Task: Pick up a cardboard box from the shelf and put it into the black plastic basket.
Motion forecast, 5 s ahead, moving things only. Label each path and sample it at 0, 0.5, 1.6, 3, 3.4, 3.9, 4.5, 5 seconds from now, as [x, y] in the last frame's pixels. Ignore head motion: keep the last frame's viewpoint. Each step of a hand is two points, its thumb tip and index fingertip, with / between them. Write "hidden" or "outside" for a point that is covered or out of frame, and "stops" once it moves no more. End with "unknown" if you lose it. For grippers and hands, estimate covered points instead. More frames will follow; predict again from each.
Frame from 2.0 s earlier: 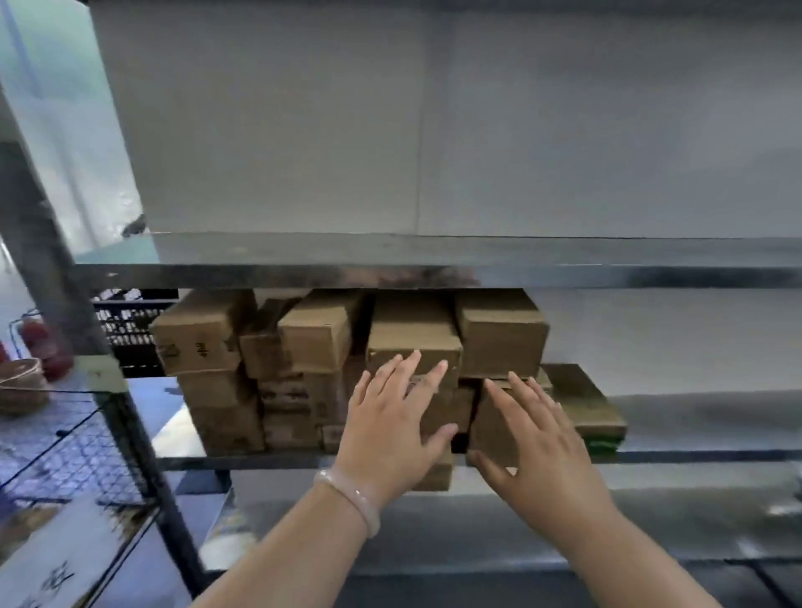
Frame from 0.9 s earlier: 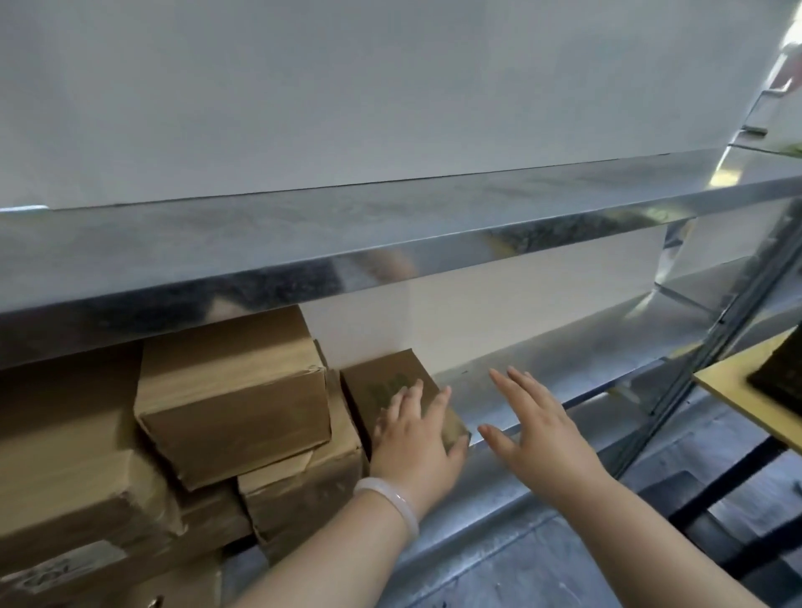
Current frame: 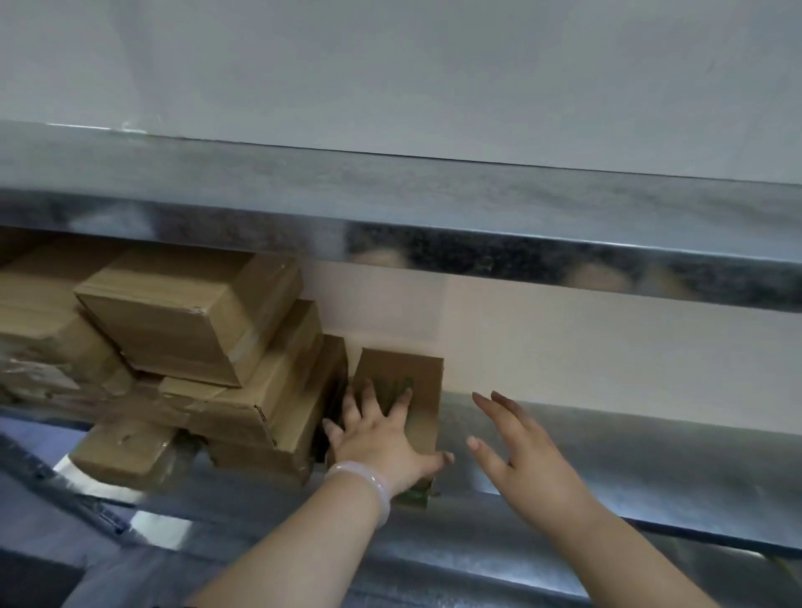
cardboard box with green tape and blue note: [396, 416] [416, 424] hidden outside outside outside outside hidden

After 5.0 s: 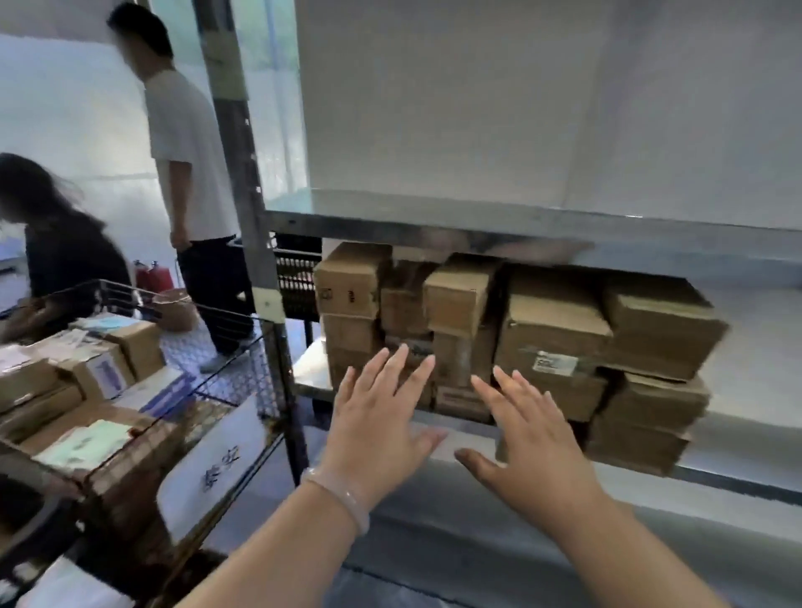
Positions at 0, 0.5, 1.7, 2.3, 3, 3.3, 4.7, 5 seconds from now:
cardboard box with green 济南 note: [660, 326] [660, 326] [763, 353] [780, 430] [379, 463] [214, 486] outside outside
left hand: [445, 424]/[430, 348] [735, 414]/[716, 340] [785, 368]/[742, 322] outside/[667, 415] [388, 560]/[291, 491] [194, 573]/[76, 523] outside outside
right hand: [458, 441]/[477, 365] [770, 456]/outside outside outside [422, 496]/[432, 405] [254, 526]/[263, 424] [39, 368]/[11, 346] [54, 397]/[39, 353]

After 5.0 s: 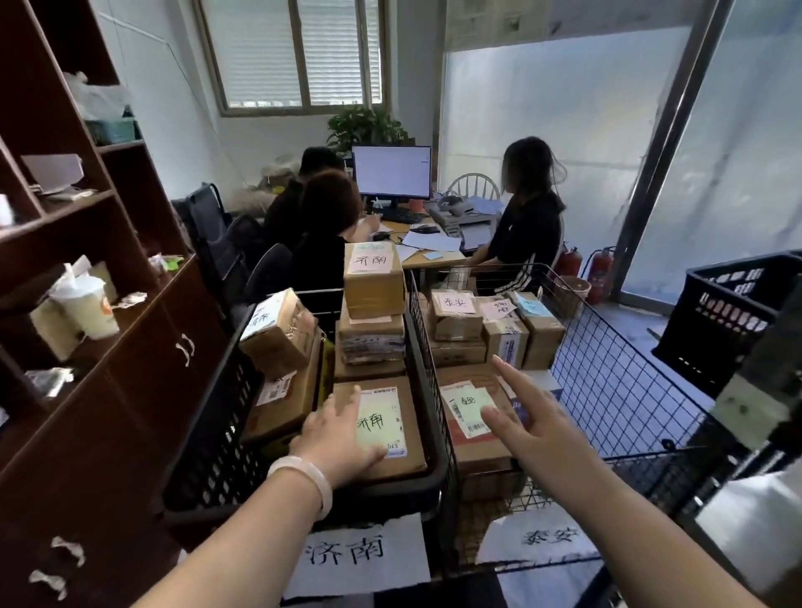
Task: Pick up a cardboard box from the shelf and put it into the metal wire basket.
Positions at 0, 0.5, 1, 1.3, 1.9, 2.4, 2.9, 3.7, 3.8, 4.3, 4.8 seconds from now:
cardboard box with green 泰安 note: hidden hidden hidden hidden hidden hidden hidden hidden hidden [528, 570] [562, 347]
left hand: [388, 443]/[354, 378] outside/[674, 508] unknown
right hand: [481, 405]/[492, 352] outside unknown

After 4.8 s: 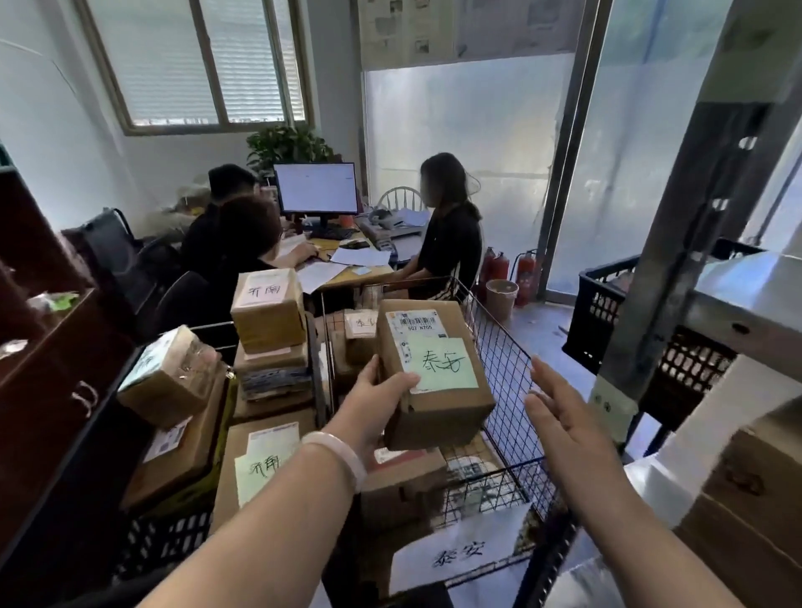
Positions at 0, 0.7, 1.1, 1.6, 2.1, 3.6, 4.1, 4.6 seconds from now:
cardboard box with green 泰安 note: [432, 370] [477, 413] [486, 440] [486, 433] stops
left hand: [416, 378]/[386, 355] [472, 404]/[442, 405] [479, 444]/[458, 415] [540, 397]/[529, 342] [734, 529]/[768, 426] unknown
right hand: [526, 392]/[530, 353] [553, 363]/[564, 337] [555, 374]/[571, 349] [544, 400]/[577, 350] [763, 539]/outside unknown

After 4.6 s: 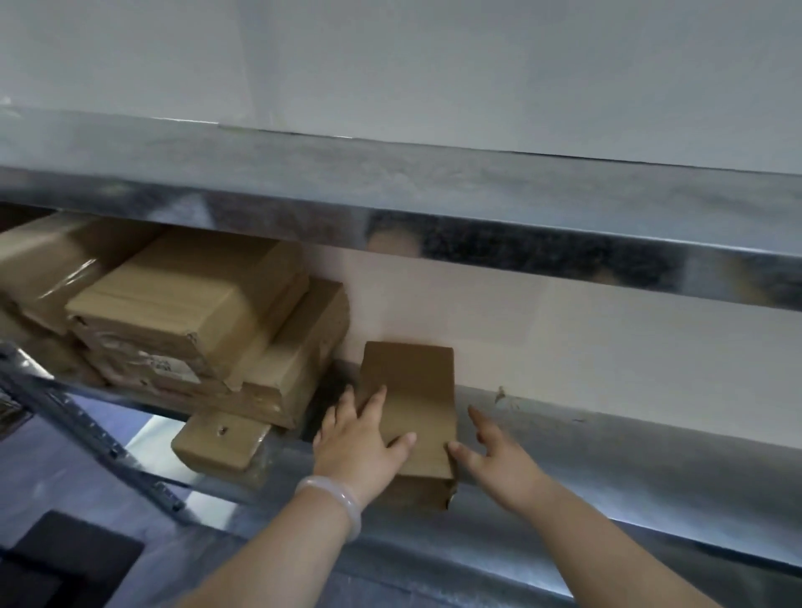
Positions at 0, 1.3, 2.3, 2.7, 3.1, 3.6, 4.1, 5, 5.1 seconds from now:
cardboard box with pink 泰安 note: [407, 417] outside outside outside outside outside outside outside outside
left hand: [414, 429]/[384, 382] outside/[7, 593] outside outside outside outside outside outside outside
right hand: [447, 438]/[467, 402] outside outside outside outside outside outside outside outside

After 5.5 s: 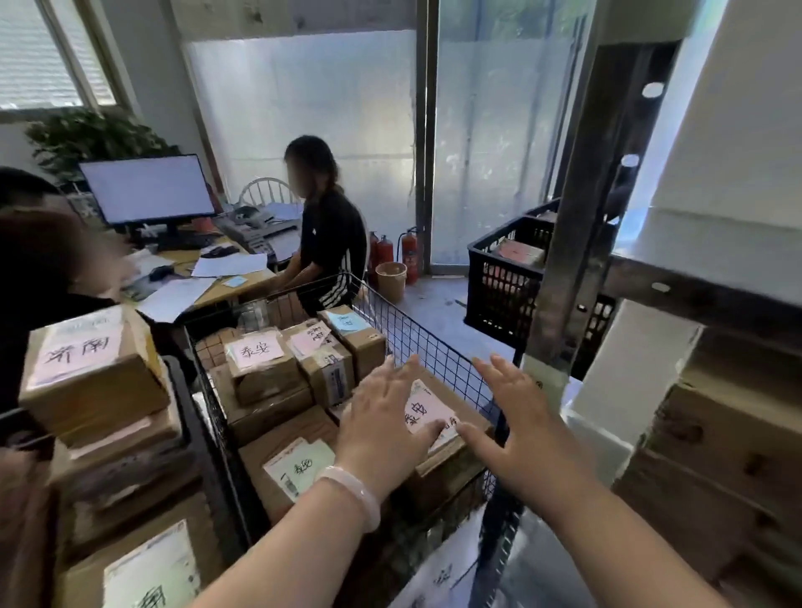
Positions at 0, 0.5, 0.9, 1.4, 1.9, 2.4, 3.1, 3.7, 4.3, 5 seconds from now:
cardboard box with 705 sticker and pink note: hidden hidden hidden hidden hidden hidden hidden hidden outside [322, 420]
left hand: [443, 413]/[411, 345] outside/[705, 545] outside unknown
right hand: [455, 421]/[473, 352] outside unknown

